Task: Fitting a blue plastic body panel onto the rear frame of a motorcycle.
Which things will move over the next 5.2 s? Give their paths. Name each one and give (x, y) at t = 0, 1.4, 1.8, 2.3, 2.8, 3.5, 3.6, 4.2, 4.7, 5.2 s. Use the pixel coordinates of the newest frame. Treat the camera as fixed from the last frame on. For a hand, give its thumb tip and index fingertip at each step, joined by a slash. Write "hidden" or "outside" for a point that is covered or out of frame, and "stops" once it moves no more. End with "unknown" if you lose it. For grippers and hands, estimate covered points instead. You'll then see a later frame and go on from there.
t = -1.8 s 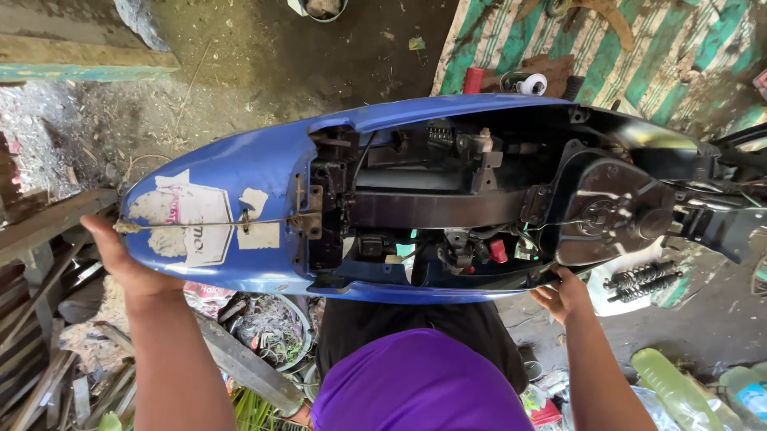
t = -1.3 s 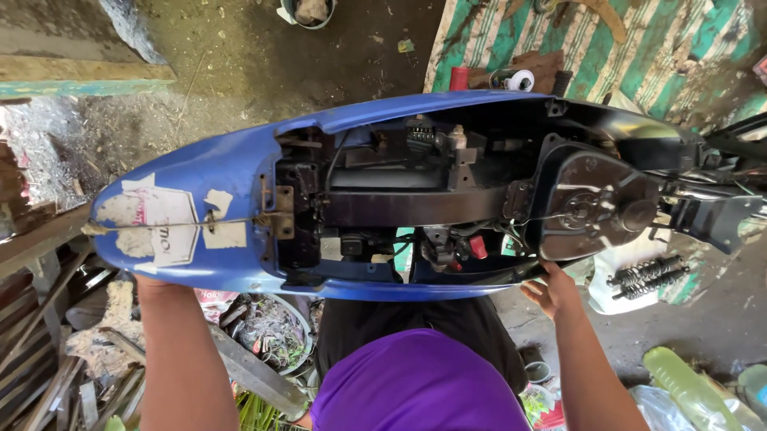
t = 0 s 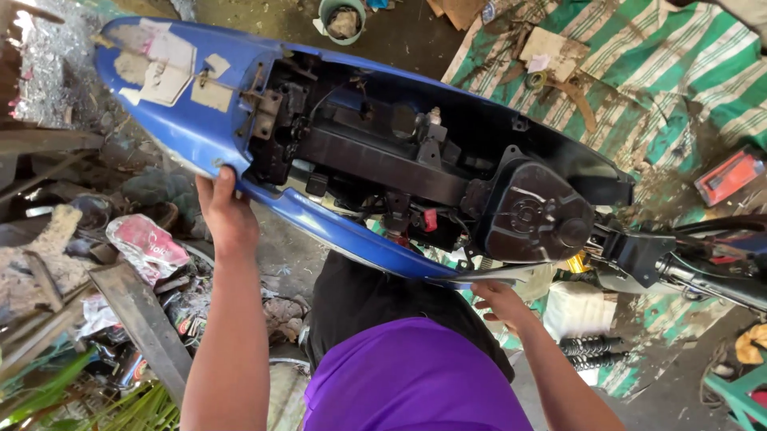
blue plastic motorcycle body panel: (234, 86) (236, 91) (236, 91) (236, 91) (292, 73) (242, 67) (238, 70) (214, 73) (217, 83) (254, 115)
left hand: (229, 162)/(203, 146) (343, 262)/(385, 231) (318, 317)/(351, 302) (295, 321)/(299, 252) (238, 217)/(248, 211) (260, 178)/(245, 171) (266, 171)/(242, 165) (271, 178)/(250, 171) (274, 175)/(240, 167) (281, 187)/(243, 177)
right hand: (467, 283)/(478, 284) (326, 329)/(318, 270) (369, 278)/(363, 256) (347, 269)/(275, 259) (398, 273)/(434, 257) (469, 282)/(476, 292) (481, 284)/(481, 296) (495, 269)/(478, 287) (495, 235)/(502, 232) (339, 71)/(317, 48)

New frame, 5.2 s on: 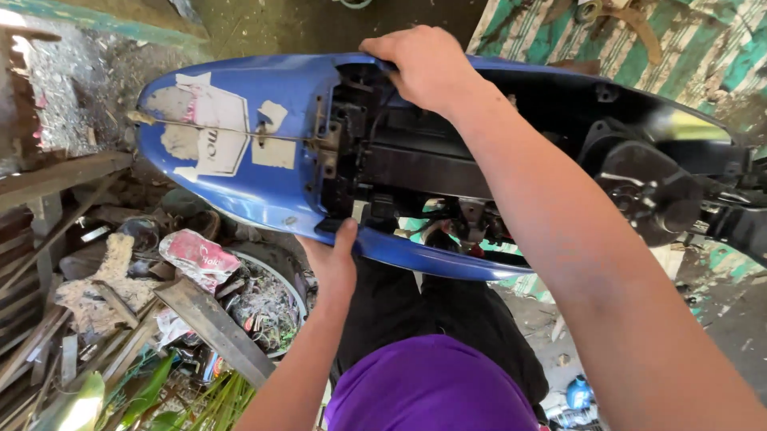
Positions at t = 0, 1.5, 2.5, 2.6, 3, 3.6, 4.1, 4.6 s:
blue plastic motorcycle body panel: (300, 134) (287, 146) (278, 151) (283, 149) (278, 154) (265, 165) (242, 162) (233, 187)
left hand: (350, 220)/(301, 206) (346, 222)/(315, 204) (331, 220)/(308, 210) (344, 229)/(316, 210) (348, 235)/(321, 202) (328, 248)/(307, 219) (323, 244)/(308, 220) (307, 250)/(286, 224)
right hand: (392, 68)/(362, 43) (372, 109)/(363, 47) (362, 81)/(367, 55) (365, 82)/(370, 57) (368, 84)/(370, 58) (383, 77)/(368, 55) (361, 68)/(347, 53) (341, 75)/(323, 63)

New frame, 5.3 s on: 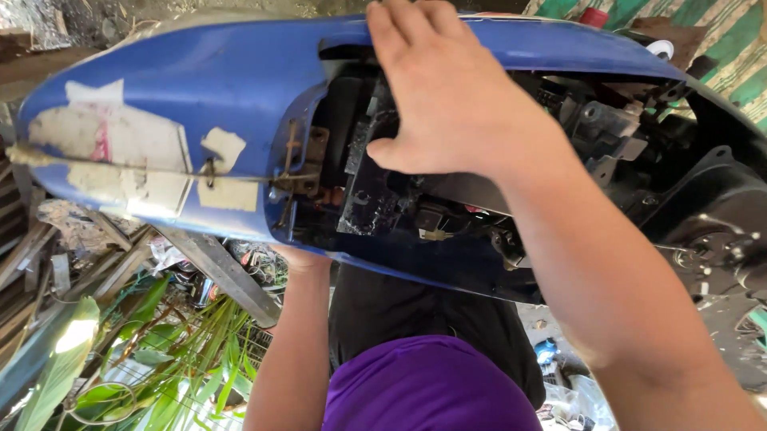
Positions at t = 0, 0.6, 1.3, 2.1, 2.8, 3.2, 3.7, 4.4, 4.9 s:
blue plastic motorcycle body panel: (259, 170) (285, 157) (295, 146) (306, 131) (323, 151) (314, 150) (310, 142) stops
left hand: (239, 262)/(301, 192) (245, 254)/(283, 182) (266, 239)/(288, 178) (347, 234)/(318, 232) (341, 211)/(324, 193) (339, 217)/(331, 210) (183, 191)/(111, 104) (129, 132)/(125, 33) (29, 87)/(67, 53)
right hand: (373, 153)/(374, 5) (387, 190)/(384, 8) (388, 184)/(385, 6) (396, 167)/(392, 15) (403, 164)/(401, 13) (401, 161)/(404, 14) (407, 124)/(417, 8) (498, 263)/(512, 255) (495, 315)/(519, 287)

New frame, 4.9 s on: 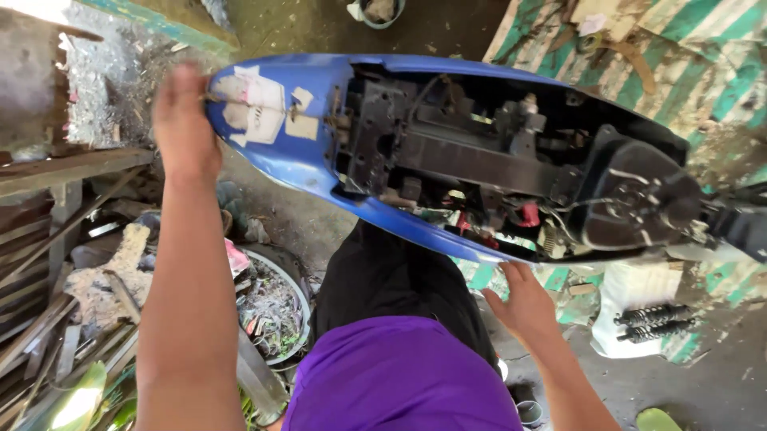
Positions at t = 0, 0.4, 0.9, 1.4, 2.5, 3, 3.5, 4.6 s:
blue plastic motorcycle body panel: (321, 114) (321, 114) (321, 114) (321, 114) (321, 114) (296, 112) stops
left hand: (182, 66)/(193, 64) (364, 273)/(362, 247) (197, 206)/(235, 205) (2, 186)/outside outside (460, 84)/(447, 37) (445, 96)/(463, 64) (457, 93)/(473, 62)
right hand: (486, 293)/(501, 266) (417, 322)/(420, 293) (100, 311)/(103, 224) (151, 168)/(147, 193) (492, 276)/(481, 279) (512, 263)/(480, 272) (514, 248)/(491, 268) (499, 247)/(501, 260)

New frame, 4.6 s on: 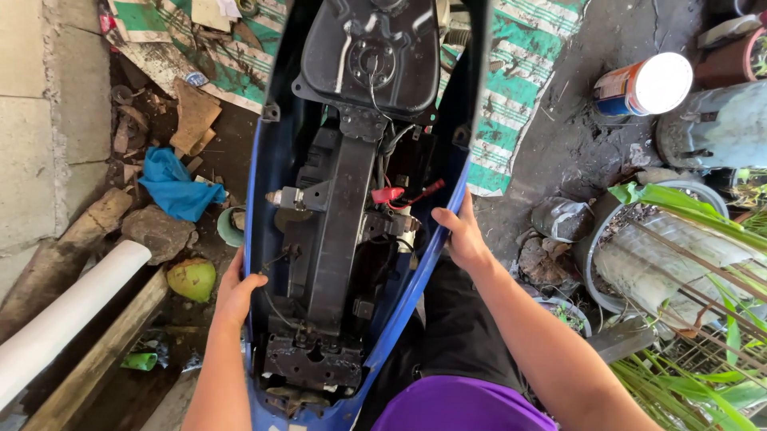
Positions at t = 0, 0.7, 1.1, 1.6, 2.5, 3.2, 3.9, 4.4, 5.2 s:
blue plastic motorcycle body panel: (294, 423) (305, 429) (307, 425) (311, 426) stops
left hand: (270, 276)/(248, 243) (274, 281)/(242, 245) (274, 281)/(242, 246) (278, 277)/(245, 243) (285, 283)/(248, 243) (284, 280)/(249, 243) stops
right hand: (428, 206)/(454, 178) (423, 197)/(437, 178) (424, 189)/(432, 182) (423, 189)/(428, 187) (413, 209)/(430, 201) (412, 214)/(441, 173) (419, 211)/(441, 178) stops

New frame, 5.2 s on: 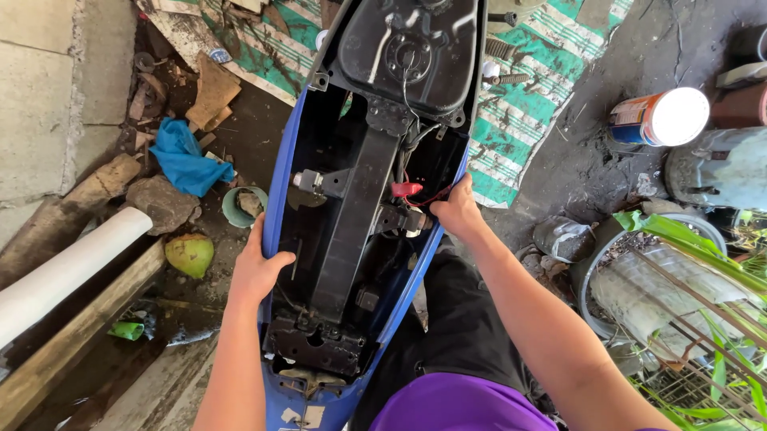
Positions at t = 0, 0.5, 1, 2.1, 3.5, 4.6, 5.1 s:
left hand: (296, 255)/(262, 215) (296, 255)/(261, 215) (297, 257)/(262, 217) (296, 251)/(260, 216) (233, 248)/(220, 231) (267, 373)/(264, 344) (287, 351)/(271, 313)
right hand: (432, 211)/(457, 181) (439, 212)/(462, 182) (433, 213)/(456, 186) (429, 206)/(460, 184) (454, 177)/(489, 167) (400, 331)/(390, 322) (380, 351)/(365, 334)

